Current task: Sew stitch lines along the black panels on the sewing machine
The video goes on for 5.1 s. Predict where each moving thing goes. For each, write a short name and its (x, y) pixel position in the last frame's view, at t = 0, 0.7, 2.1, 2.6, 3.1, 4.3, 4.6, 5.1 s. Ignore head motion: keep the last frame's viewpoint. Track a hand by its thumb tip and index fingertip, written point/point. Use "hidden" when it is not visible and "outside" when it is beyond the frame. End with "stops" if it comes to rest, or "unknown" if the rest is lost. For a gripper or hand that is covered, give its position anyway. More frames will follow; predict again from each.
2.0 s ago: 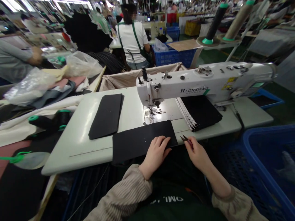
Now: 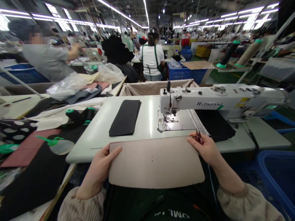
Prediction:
black panel with beige backing: (154, 161) (150, 160) (87, 107) (95, 123) (98, 122) stops
black panel with beige backing: (216, 124) (216, 124) (216, 124) (216, 124) hidden (202, 128) (174, 150) (152, 147)
pink thread snips: (199, 136) (192, 133) (185, 134) hidden hidden (200, 161) (176, 181) (166, 129)
left hand: (121, 148)/(121, 145) (111, 150)/(114, 147) (54, 119)/(52, 109) (100, 138)/(103, 133) (123, 128)/(120, 123) (174, 114)/(177, 116) (179, 127)/(182, 124) (157, 140)/(161, 131)
right hand: (189, 139)/(189, 138) (183, 137)/(184, 136) (180, 136)/(178, 138) unknown

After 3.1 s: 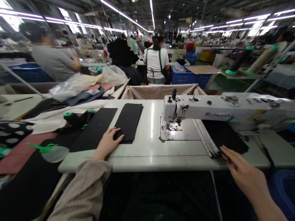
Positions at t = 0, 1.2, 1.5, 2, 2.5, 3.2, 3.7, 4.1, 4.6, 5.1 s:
black panel with beige backing: hidden (213, 145) (179, 169) (153, 160) (160, 155) (160, 154) (160, 155) (159, 154) (158, 150) (158, 141)
pink thread snips: hidden (212, 190) (182, 214) (170, 140) stops
left hand: (123, 136)/(120, 129) (179, 124)/(183, 127) (184, 140)/(188, 136) (160, 151)/(164, 142) (168, 147)/(169, 132) (168, 146)/(169, 131) unknown

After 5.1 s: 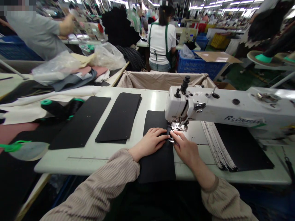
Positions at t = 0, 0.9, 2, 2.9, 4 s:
black panel with beige backing: (157, 142) (157, 123) (156, 111) (156, 110) (143, 143)
pink thread snips: (173, 141) (173, 141) (173, 141) (173, 140) (189, 151)
left hand: (165, 141)/(170, 138) (163, 140)/(169, 136) (163, 133)/(167, 127) (163, 133)/(167, 125) (161, 159)/(156, 143)
right hand: (176, 143)/(171, 132) (176, 142)/(171, 133) (177, 143)/(172, 133) (177, 143)/(172, 133) (189, 152)/(183, 143)

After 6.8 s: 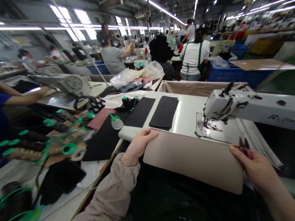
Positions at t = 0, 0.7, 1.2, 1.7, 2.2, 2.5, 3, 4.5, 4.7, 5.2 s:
black panel with beige backing: (190, 158) (141, 109) (144, 110) stops
black panel with beige backing: (279, 144) (279, 144) (289, 147) (211, 157) (185, 151) (191, 148) (192, 148) (192, 145) (191, 142) (191, 136)
pink thread snips: hidden hidden outside (208, 165) (207, 135) stops
left hand: (158, 132)/(159, 132) (143, 119)/(144, 119) (146, 115)/(139, 111) (207, 159)/(216, 151) (192, 141)/(193, 132) (201, 135)/(203, 126) (203, 135)/(206, 127) (202, 132)/(205, 129) stops

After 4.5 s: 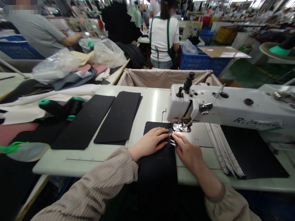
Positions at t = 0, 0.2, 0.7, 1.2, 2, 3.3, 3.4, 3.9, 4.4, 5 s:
black panel with beige backing: (158, 158) (157, 154) (157, 146) (158, 133) (157, 118) (157, 109) (157, 109) (157, 111) (145, 151) (159, 166)
pink thread snips: (174, 143) (174, 144) (174, 143) (174, 143) (174, 143) (174, 143) (174, 143) (176, 143) (186, 150) (220, 184)
left hand: (167, 143)/(172, 136) (167, 143)/(172, 136) (167, 142)/(172, 136) (166, 141)/(172, 136) (165, 140)/(171, 135) (164, 136)/(170, 127) (163, 136)/(170, 127) (163, 132)/(168, 125) (164, 155)/(158, 140) (181, 189)/(185, 173)
right hand: (178, 146)/(172, 135) (178, 146)/(173, 135) (178, 145)/(173, 135) (178, 146)/(173, 135) (178, 145)/(173, 135) (178, 146)/(173, 136) (178, 146)/(173, 136) (178, 145)/(173, 136) (185, 151)/(179, 144) (218, 188)/(214, 184)

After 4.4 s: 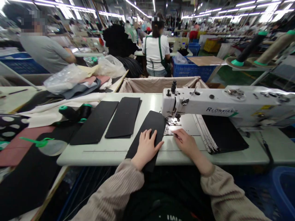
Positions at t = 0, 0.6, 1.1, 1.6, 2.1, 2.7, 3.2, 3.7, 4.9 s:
black panel with beige backing: (147, 140) (158, 148) (158, 148) (158, 148) (155, 150) (152, 165) (147, 163) (68, 96) hidden
pink thread snips: (177, 137) (204, 158) (194, 165) (196, 160) (194, 157) (198, 144) (190, 141) (182, 141) (181, 127)
left hand: (161, 142)/(156, 132) (175, 165)/(178, 153) (187, 161)/(186, 162) (187, 167)/(185, 169) (125, 162)/(129, 157) (112, 152)/(117, 144) (114, 152)/(117, 145) (52, 111)/(56, 101) unknown
right hand: (177, 137)/(173, 133) (202, 161)/(200, 160) (195, 168)/(196, 171) (197, 163)/(198, 166) (190, 157)/(186, 153) (190, 146)/(190, 143) (183, 144)/(183, 143) (176, 142)/(174, 142) (182, 121)/(176, 125)

